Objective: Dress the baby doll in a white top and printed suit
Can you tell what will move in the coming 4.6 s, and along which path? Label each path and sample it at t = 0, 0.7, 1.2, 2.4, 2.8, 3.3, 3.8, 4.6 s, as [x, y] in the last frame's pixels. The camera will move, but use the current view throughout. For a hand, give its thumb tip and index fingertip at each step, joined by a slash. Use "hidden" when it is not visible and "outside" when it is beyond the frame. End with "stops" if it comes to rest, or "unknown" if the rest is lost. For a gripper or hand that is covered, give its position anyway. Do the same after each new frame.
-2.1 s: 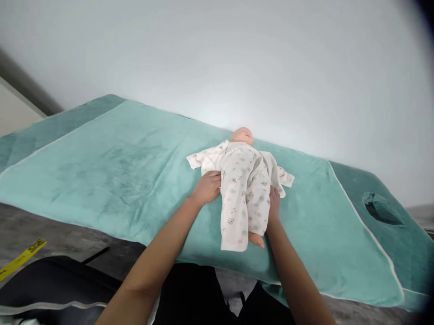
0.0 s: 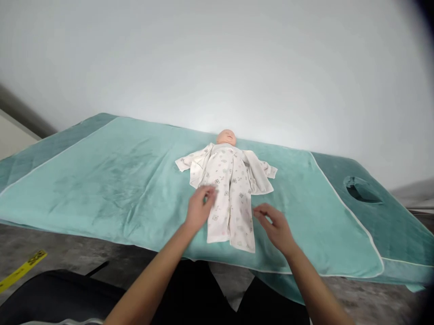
white printed baby top: [227, 168] [227, 168] [227, 168] [231, 170] [227, 172] [226, 172] [226, 176] [228, 178]
left hand: [214, 193]/[217, 190] [211, 155]/[213, 156] [205, 158]/[206, 153] [206, 153]/[210, 152] [207, 151]/[211, 148] [232, 147]/[237, 144] [226, 144]/[226, 147] [225, 140]/[227, 144]
right hand: [256, 212]/[252, 213] [220, 150]/[225, 151] [228, 149]/[228, 149] [263, 160]/[260, 166] [245, 149]/[246, 153] [244, 150]/[243, 153] [228, 148]/[230, 150] [232, 147]/[234, 150]

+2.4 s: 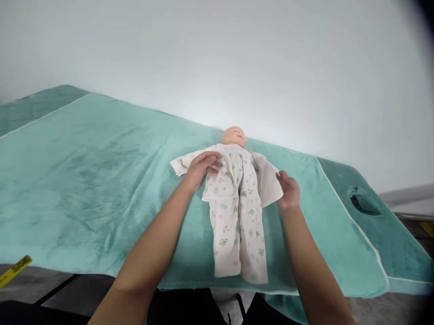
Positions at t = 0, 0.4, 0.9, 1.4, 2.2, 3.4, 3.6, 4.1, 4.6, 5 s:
white printed baby top: [237, 174] [232, 176] [231, 176] [230, 180] [231, 182] [229, 181] [228, 181] [228, 181] [228, 177] [226, 178]
left hand: [215, 158]/[219, 155] [216, 156]/[220, 150] [250, 153]/[255, 149] [236, 146]/[236, 149] [238, 141]/[238, 145] [236, 142]/[235, 140] [237, 141]/[235, 141] [235, 146]/[234, 138] [234, 147]/[239, 147] [234, 147]/[239, 144]
right hand: [284, 171]/[279, 177] [264, 155]/[263, 160] [259, 156]/[256, 158] [240, 151]/[241, 154] [244, 149]/[246, 154] [235, 146]/[235, 150] [233, 150]/[233, 152] [236, 150]/[240, 147] [232, 164]/[238, 147] [241, 162]/[240, 162]

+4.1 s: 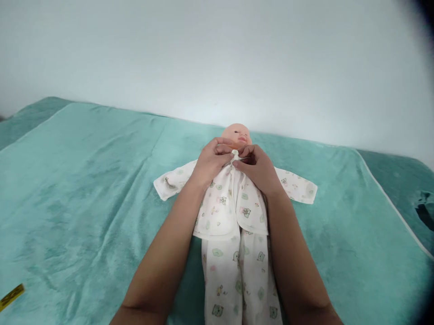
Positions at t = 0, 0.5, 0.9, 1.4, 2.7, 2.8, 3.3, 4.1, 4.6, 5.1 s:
left hand: [235, 157]/[233, 145] [235, 157]/[242, 156] [234, 158]/[240, 153] [244, 173]/[242, 177] [246, 170]/[243, 172] [246, 172]/[243, 172] [240, 172]/[240, 167] [239, 178]/[241, 177] [239, 204]/[236, 205] [243, 201]/[244, 202]
right hand: [236, 162]/[243, 157] [232, 185]/[240, 159] [245, 180]/[244, 180] [253, 180]/[252, 183] [251, 178]/[245, 181] [249, 180]/[243, 182] [243, 180]/[247, 176] [250, 180]/[250, 183] [256, 200]/[269, 206] [252, 196]/[258, 201]

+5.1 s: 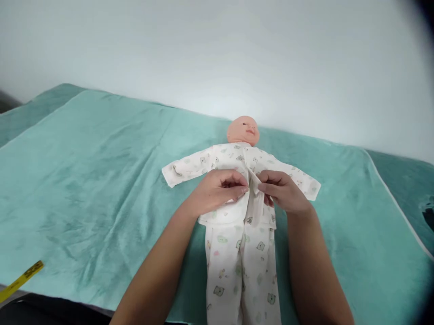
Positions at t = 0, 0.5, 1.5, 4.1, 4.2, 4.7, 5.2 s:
white printed baby pants: [242, 267] [242, 267] [242, 267] [242, 267] [242, 267] [242, 267] [244, 277]
white printed baby top: [241, 184] [239, 186] [241, 186] [246, 185] [251, 193] [252, 197] [246, 199]
left hand: [247, 189]/[247, 191] [248, 188]/[247, 188] [242, 193]/[246, 186] [149, 178]/[143, 168] unknown
right hand: [256, 186]/[261, 192] [250, 185]/[255, 198] [244, 196]/[249, 185] [325, 184]/[324, 179] [316, 197]/[314, 188] [271, 225]/[266, 223] [286, 316]/[282, 289]

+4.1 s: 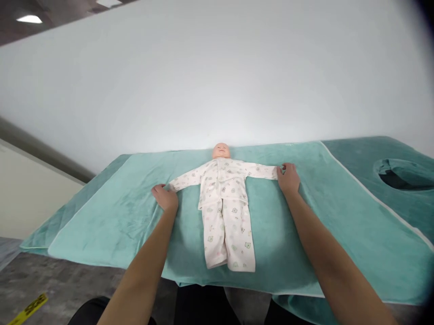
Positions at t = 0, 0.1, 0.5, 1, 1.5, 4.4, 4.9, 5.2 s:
crumpled white garment with teal print: hidden hidden hidden outside outside [232, 317] [282, 248] [300, 222]
right hand: [277, 170]/[278, 168] [266, 177]/[266, 173] [244, 203]/[243, 204] [252, 251]/[251, 238] [242, 275]/[244, 279] unknown

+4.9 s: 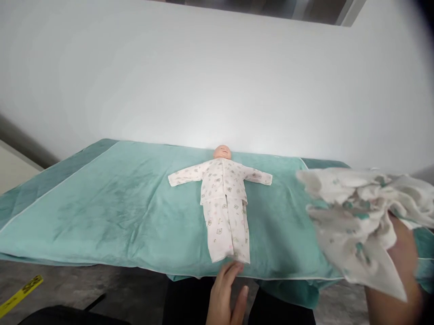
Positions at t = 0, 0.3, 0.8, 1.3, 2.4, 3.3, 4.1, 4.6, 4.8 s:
crumpled white garment with teal print: [279, 233] [290, 215] [290, 207] stops
left hand: [242, 286]/[243, 265] [227, 272]/[235, 267] [215, 167]/[220, 165] [216, 162]/[223, 161] [217, 162]/[223, 159] [222, 172]/[226, 166] [221, 172]/[224, 168] [219, 174]/[223, 175] [221, 175]/[223, 176]

